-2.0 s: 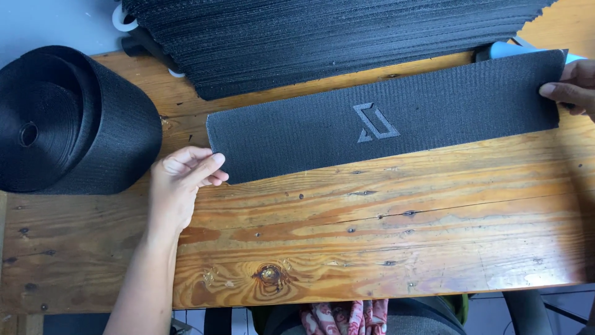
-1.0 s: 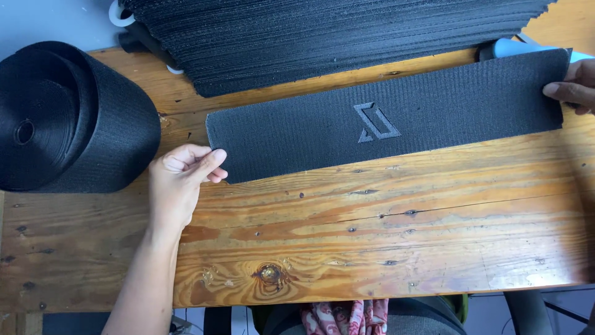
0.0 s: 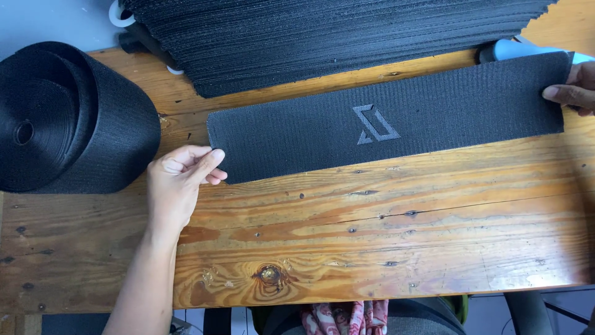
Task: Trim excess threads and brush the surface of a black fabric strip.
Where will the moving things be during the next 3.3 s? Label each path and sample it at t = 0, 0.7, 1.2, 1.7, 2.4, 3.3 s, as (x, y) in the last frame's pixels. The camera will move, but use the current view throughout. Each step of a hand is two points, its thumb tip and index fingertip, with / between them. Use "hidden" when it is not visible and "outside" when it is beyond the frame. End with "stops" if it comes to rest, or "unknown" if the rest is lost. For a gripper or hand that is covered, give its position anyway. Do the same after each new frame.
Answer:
black fabric strip with logo: (382, 121) (381, 124) (388, 122) (367, 133) (387, 119) (383, 107)
left hand: (219, 154)/(217, 153) (218, 155)/(216, 158) (215, 161)/(213, 160) (202, 172)/(199, 170) (223, 150)/(218, 151) (215, 134)/(214, 137)

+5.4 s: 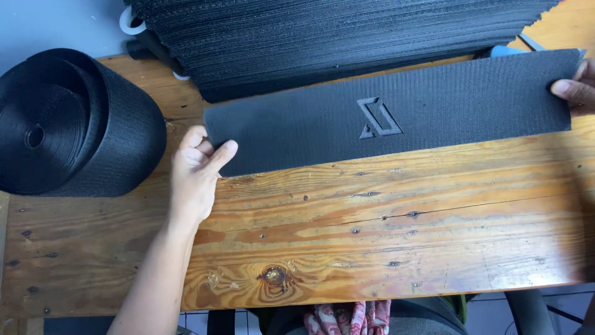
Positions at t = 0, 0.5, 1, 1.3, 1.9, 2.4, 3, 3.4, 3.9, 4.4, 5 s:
black fabric strip with logo: (383, 116) (379, 129) (403, 165) (376, 170) (309, 172) (306, 161) (328, 161) (364, 134) (369, 116) (360, 120) (329, 149)
left hand: (233, 144)/(225, 129) (237, 146)/(230, 142) (265, 120)/(262, 107) (350, 160)/(331, 157) (308, 155)/(293, 136) (285, 147)/(274, 145) (261, 198)/(254, 177) (240, 155)/(226, 150) (219, 140)/(210, 128) (206, 144)/(189, 159) (176, 172)/(167, 182)

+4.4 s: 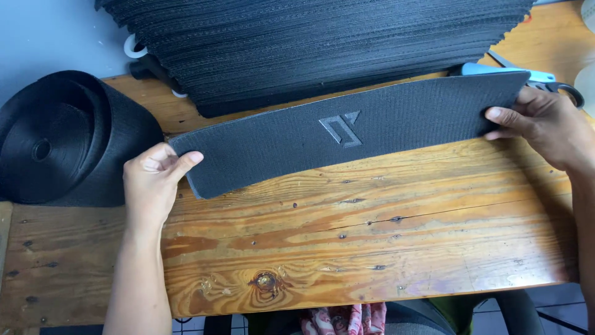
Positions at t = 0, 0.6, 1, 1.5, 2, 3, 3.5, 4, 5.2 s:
black fabric strip with logo: (342, 129) (315, 157) (309, 165) (306, 167) (306, 169) (306, 167) (306, 168) (306, 172) (263, 180)
left hand: (198, 153)/(181, 168) (170, 181)/(161, 191) (167, 189)/(156, 198) (165, 189)/(155, 201) (166, 191)/(157, 190) (163, 189)/(153, 199) (162, 189)/(153, 199) (162, 197)/(154, 208) (379, 113)/(380, 88)
right hand: (491, 115)/(480, 95) (466, 132)/(473, 144) (455, 139)/(470, 149) (452, 141)/(470, 150) (453, 144)/(465, 152) (455, 141)/(470, 150) (453, 141)/(466, 154) (453, 137)/(464, 148) (397, 144)/(396, 142)

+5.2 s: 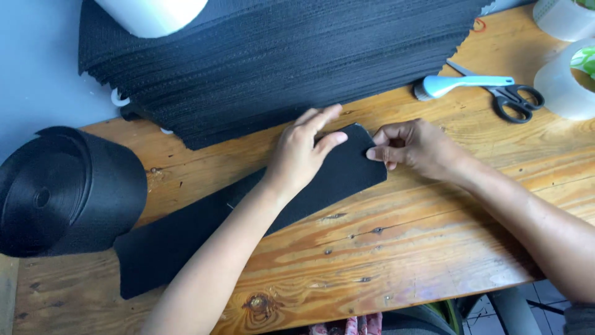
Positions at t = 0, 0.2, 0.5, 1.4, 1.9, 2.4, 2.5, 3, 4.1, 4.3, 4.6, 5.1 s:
left hand: (344, 135)/(343, 111) (352, 130)/(352, 124) (352, 130)/(352, 125) (348, 134)/(341, 127) (348, 138)/(329, 143) (348, 140)/(336, 136) (348, 141)/(337, 135) (344, 136)/(322, 143) (341, 144)/(341, 138) stops
right hand: (371, 158)/(370, 156) (369, 160)/(371, 158) (367, 160)/(371, 159) (368, 156)/(371, 157) (392, 150)/(381, 166) (381, 167)/(399, 178) (384, 168)/(399, 178) (394, 151)/(400, 157) (372, 181)/(381, 173) (372, 181)/(381, 174) (369, 178)/(380, 169) (377, 172)/(382, 177)

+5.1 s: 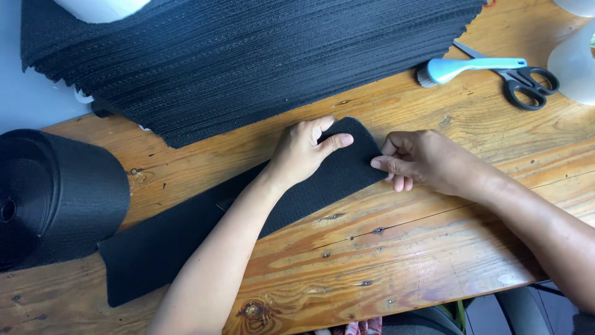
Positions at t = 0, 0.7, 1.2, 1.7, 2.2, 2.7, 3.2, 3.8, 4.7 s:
right hand: (379, 168)/(385, 173) (377, 163)/(386, 174) (392, 142)/(388, 164) (388, 151)/(395, 174) (383, 166)/(399, 183) (394, 169)/(415, 182) (394, 168)/(408, 181) (399, 161)/(407, 178) (399, 169)/(403, 175)

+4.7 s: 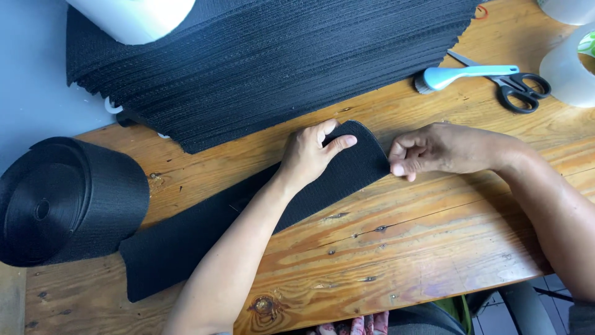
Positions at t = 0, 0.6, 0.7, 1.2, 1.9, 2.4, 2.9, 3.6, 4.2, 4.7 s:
black fabric strip with logo: (244, 204) (244, 203) (244, 203) (244, 204) (248, 206) (275, 202) (296, 191) (319, 161) (325, 145) (349, 163)
left hand: (354, 138)/(343, 127) (354, 138)/(341, 126) (354, 137)/(342, 126) (354, 137)/(344, 124) (361, 141)/(346, 131) (354, 147)/(338, 147) (341, 142)/(336, 137) (288, 96)/(284, 81) (252, 131)/(244, 112) (211, 192)/(203, 185)
right hand: (398, 169)/(402, 175) (398, 162)/(398, 170) (395, 160)/(398, 171) (404, 150)/(408, 159) (372, 154)/(384, 158) (401, 134)/(411, 140) (437, 97)/(443, 107) (346, 199)/(347, 188) (376, 160)/(381, 156) (404, 155)/(427, 145)

